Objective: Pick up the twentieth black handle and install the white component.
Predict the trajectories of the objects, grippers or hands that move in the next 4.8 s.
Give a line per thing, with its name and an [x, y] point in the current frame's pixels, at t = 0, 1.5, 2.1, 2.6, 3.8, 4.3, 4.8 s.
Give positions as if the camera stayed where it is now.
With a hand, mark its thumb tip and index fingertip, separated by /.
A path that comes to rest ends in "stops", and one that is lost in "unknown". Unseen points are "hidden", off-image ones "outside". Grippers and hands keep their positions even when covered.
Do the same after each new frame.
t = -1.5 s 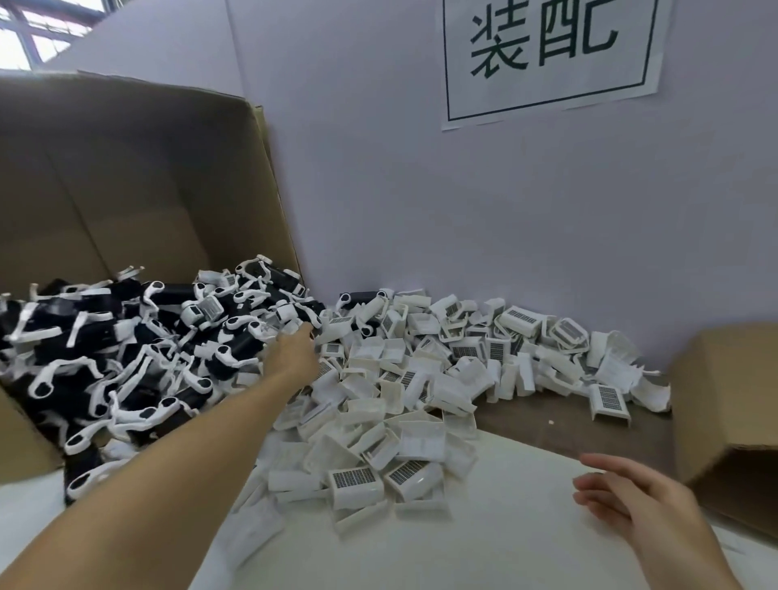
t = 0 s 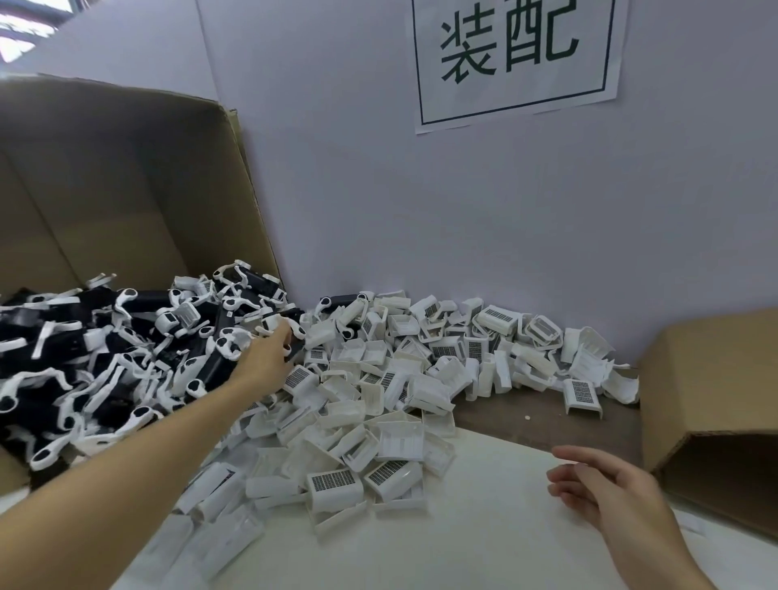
black handle with white legs: [287, 342] [596, 421] [563, 420] [568, 423] [562, 459] [562, 462] [563, 447]
left hand: [294, 357]/[286, 346] [502, 377]/[502, 411] [573, 424]/[569, 403] [578, 427]/[578, 404] [533, 466]/[572, 465] [540, 472]/[573, 468] [538, 458]/[575, 432]
right hand: [577, 474]/[549, 463] [570, 439]/[580, 421] [532, 462]/[552, 420] [539, 460]/[549, 428] [554, 440]/[573, 416] [562, 448]/[577, 423] [565, 443]/[565, 423]

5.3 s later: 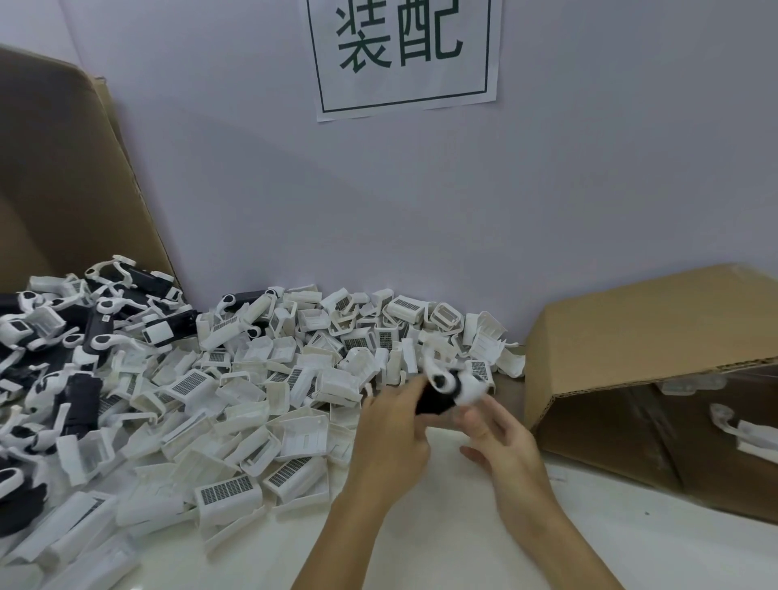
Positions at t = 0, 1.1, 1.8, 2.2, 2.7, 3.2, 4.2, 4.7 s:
black handle with white legs: [434, 395] [407, 411] [415, 416] [400, 406] [417, 404] [435, 399] stops
left hand: [421, 412]/[439, 386] [387, 366]/[443, 388] [395, 367]/[454, 397] [367, 362]/[430, 379] [407, 383]/[426, 389] [427, 392]/[436, 387] [424, 399]/[439, 391] [424, 392]/[439, 388]
right hand: [458, 408]/[460, 395] [481, 415]/[468, 400] [481, 416]/[467, 401] [476, 420]/[461, 404] [441, 438]/[434, 410] [448, 430]/[439, 421] [449, 440]/[439, 421] [447, 438]/[438, 419]

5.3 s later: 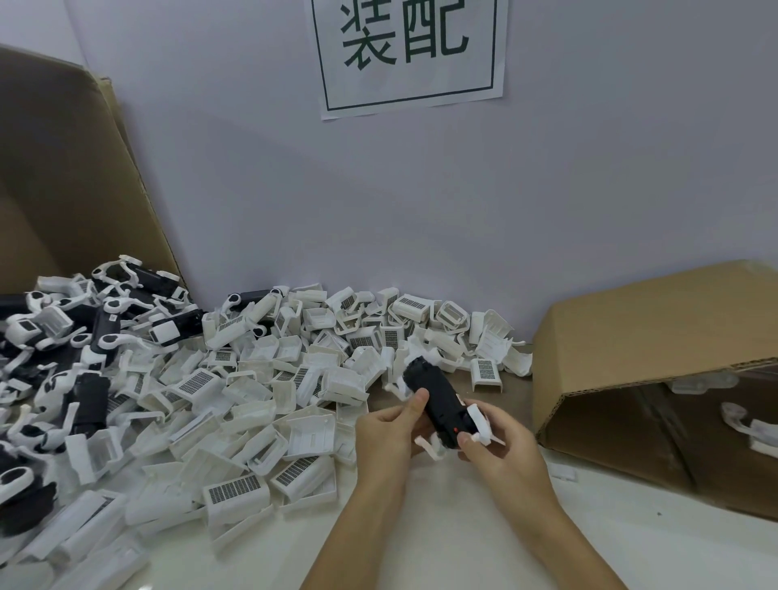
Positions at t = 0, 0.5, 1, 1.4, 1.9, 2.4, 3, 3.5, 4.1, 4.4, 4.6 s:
black handle with white legs: [439, 400] [415, 392] [381, 399] [401, 389] [396, 393] [419, 397] [412, 394] [397, 392] [444, 400] [456, 413] [458, 412]
white cover with grid panel: [486, 373] [486, 373] [486, 373] [486, 373] [479, 364] [471, 359] [482, 418] [467, 456] [488, 406] [476, 413] [468, 419]
left hand: [431, 392]/[441, 408] [416, 373]/[433, 391] [372, 382]/[404, 379] [402, 378]/[412, 372] [384, 385]/[398, 378] [409, 386]/[419, 375] [402, 383]/[414, 376] [384, 382]/[401, 383] [440, 392]/[450, 376] [439, 392]/[470, 393] [437, 393]/[465, 388]
right hand: [459, 436]/[454, 406] [446, 447]/[424, 410] [503, 433]/[471, 401] [499, 430]/[469, 409] [482, 363]/[476, 351] [470, 363]/[484, 350] [469, 441]/[476, 400] [475, 444]/[456, 430] [470, 413]/[491, 382] [456, 410]/[480, 385] [447, 417]/[468, 392]

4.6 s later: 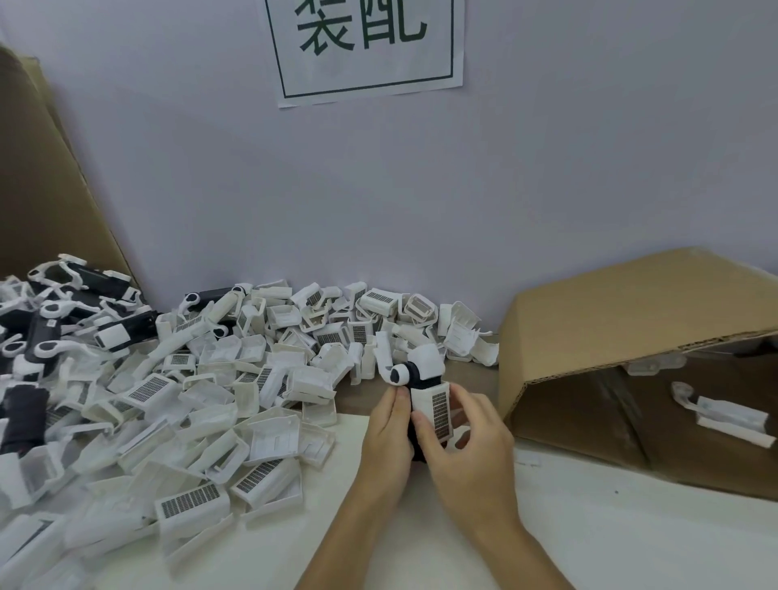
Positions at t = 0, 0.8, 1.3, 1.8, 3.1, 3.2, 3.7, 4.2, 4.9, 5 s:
black handle with white legs: [424, 405] [411, 402] [436, 417] [435, 414] [434, 409] [433, 409] [436, 401] [434, 396] [434, 391] [416, 397]
white cover with grid panel: [433, 412] [411, 405] [436, 423] [433, 419] [433, 412] [432, 410] [436, 400] [434, 392] [435, 380] [421, 390]
left hand: [403, 387]/[431, 381] [410, 385]/[413, 382] [432, 381]/[444, 399] [428, 383]/[446, 396] [422, 387]/[444, 400] [422, 385]/[443, 399] [430, 391]/[436, 380] [437, 396]/[435, 377] [358, 368]/[359, 374] [366, 366]/[364, 350]
right hand: [413, 411]/[433, 384] [431, 410]/[421, 387] [448, 386]/[416, 402] [447, 385]/[415, 404] [439, 393]/[417, 398] [437, 393]/[417, 398] [440, 397]/[426, 388] [443, 396]/[430, 386] [435, 397]/[425, 400] [430, 402]/[416, 401]

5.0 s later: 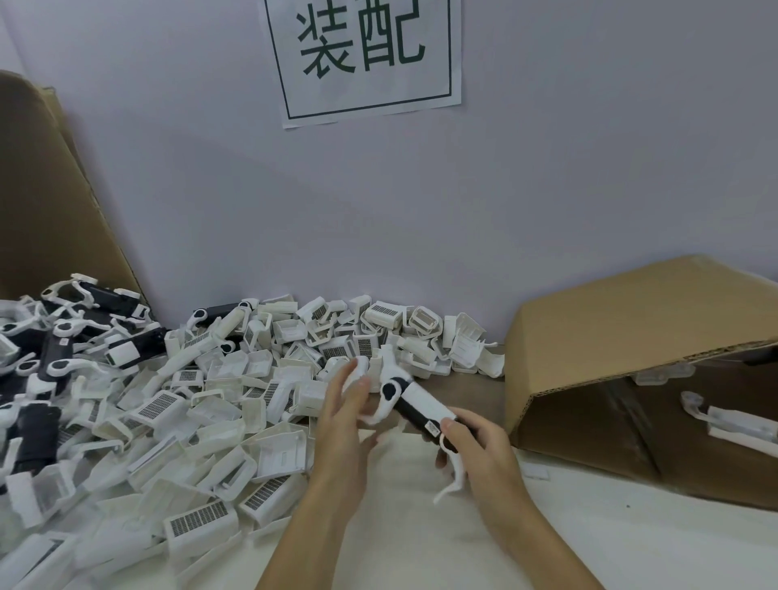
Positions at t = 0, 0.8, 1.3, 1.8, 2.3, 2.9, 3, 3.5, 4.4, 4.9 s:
black handle with white legs: [422, 411] [430, 414] [434, 416] [453, 391] [402, 386] [357, 399] [360, 397] [388, 362] [434, 385] outside
white cover with grid panel: [427, 404] hidden hidden [461, 378] [400, 379] [344, 389] [349, 386] [388, 371] hidden hidden
left hand: [371, 380]/[370, 364] [374, 380]/[388, 371] [383, 381]/[391, 377] [381, 401]/[390, 403] [410, 365]/[419, 379] [353, 380]/[391, 385] [358, 373]/[393, 382] [398, 359]/[400, 337] [332, 360]/[357, 363] [348, 369]/[370, 375]
right hand: [436, 416]/[422, 415] [452, 420]/[432, 420] [457, 422]/[423, 432] [460, 409]/[462, 399] [396, 451]/[408, 391] [471, 419]/[480, 384] [472, 419]/[480, 383] [466, 422]/[473, 388] [449, 375]/[430, 391] [513, 328]/[492, 328]

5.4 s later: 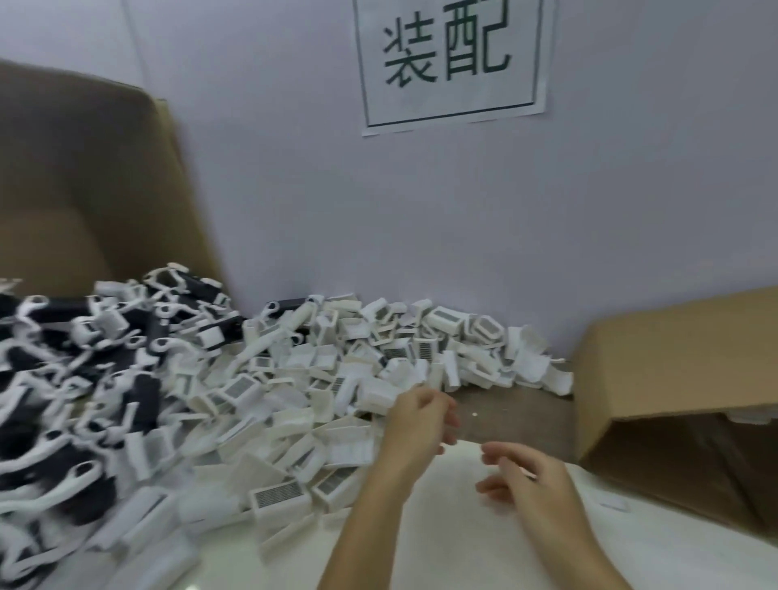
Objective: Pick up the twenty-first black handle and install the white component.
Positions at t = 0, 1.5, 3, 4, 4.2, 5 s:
black handle with white legs: [222, 332] [224, 321] [517, 404] [496, 408] [499, 411] [484, 406]
left hand: [439, 399]/[455, 406] [219, 331]/[229, 315] [497, 386]/[498, 428] [503, 401]/[497, 391] [504, 402]/[497, 392] [493, 426]/[495, 405]
right hand: [502, 463]/[478, 458] [493, 478]/[474, 474] [495, 427]/[528, 413] [470, 446]/[482, 431] [470, 447]/[487, 431] [494, 441]/[504, 403]

